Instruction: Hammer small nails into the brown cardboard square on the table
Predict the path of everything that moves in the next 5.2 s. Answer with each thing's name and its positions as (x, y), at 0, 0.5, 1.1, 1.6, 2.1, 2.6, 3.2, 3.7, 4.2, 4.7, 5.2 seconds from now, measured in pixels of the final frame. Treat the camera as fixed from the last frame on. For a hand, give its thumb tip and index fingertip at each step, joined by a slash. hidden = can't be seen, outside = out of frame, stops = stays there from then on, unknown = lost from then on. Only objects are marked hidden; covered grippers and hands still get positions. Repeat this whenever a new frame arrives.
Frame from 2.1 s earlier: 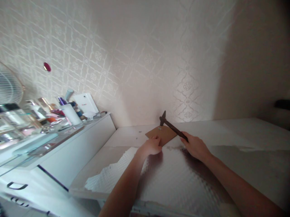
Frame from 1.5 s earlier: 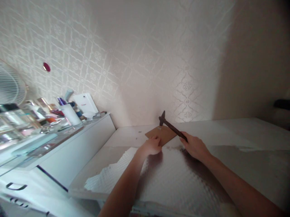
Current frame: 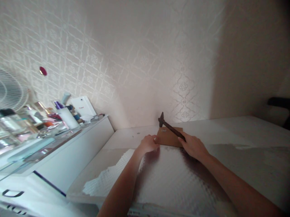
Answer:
dark hammer: (171, 128) (172, 130) (172, 130) (177, 125) (179, 126) (184, 127) (186, 130) (185, 132) (188, 134) stops
brown cardboard square: (169, 137) (170, 137) (170, 137) (170, 137) (170, 137) (170, 137) (171, 137) (171, 141) (169, 141) (166, 144) (164, 145)
left hand: (158, 146)/(158, 138) (159, 145)/(159, 140) (159, 145)/(159, 140) (145, 135)/(145, 132) (137, 140)/(138, 138) (139, 139)/(140, 138) (164, 146)/(164, 139) (160, 144)/(160, 145) (136, 136)/(136, 134) (134, 137)/(135, 136) (163, 138)/(163, 138)
right hand: (180, 138)/(179, 133) (181, 139)/(179, 135) (182, 139)/(180, 135) (186, 135)/(185, 132) (188, 134)/(193, 128) (193, 133)/(201, 125) (195, 137)/(197, 130) (193, 137)/(194, 132) (173, 146)/(171, 141) (171, 150)/(167, 144) (170, 152)/(165, 147)

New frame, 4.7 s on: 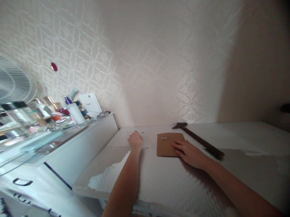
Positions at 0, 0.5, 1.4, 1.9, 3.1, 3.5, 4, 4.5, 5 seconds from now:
left hand: (138, 136)/(139, 135) (168, 138)/(168, 139) (166, 139)/(167, 138) (166, 138)/(166, 138) stops

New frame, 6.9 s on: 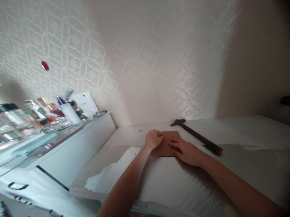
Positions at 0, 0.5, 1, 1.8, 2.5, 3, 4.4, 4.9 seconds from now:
dark hammer: (193, 133) (193, 133) (190, 132) (173, 129) (172, 130) (174, 131) stops
brown cardboard square: (166, 143) (169, 144) (168, 142) (159, 136) (162, 135) stops
left hand: (163, 136)/(163, 136) (165, 134)/(165, 135) (189, 156)/(186, 147) (171, 148)/(176, 140) (168, 145)/(164, 135) stops
right hand: (173, 151)/(168, 144) (181, 140)/(179, 133) (197, 138)/(199, 131) (184, 136)/(181, 130) (180, 138)/(177, 131) stops

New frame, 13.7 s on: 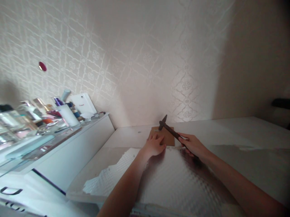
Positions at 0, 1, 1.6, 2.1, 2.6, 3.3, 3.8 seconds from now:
dark hammer: (174, 132) (182, 128) (185, 131) (185, 133) (187, 135) stops
brown cardboard square: (162, 136) (162, 136) (165, 140) (168, 142) (165, 142) stops
left hand: (167, 145)/(163, 136) (167, 145)/(164, 136) (171, 150)/(168, 141) (165, 143)/(164, 140) (146, 134)/(144, 131) (141, 135)/(144, 134) (142, 134)/(144, 134)
right hand: (179, 138)/(176, 132) (190, 136)/(189, 131) (192, 138)/(192, 133) (190, 140)/(190, 133) (175, 147)/(173, 137) (174, 148)/(173, 139) (174, 150)/(170, 142)

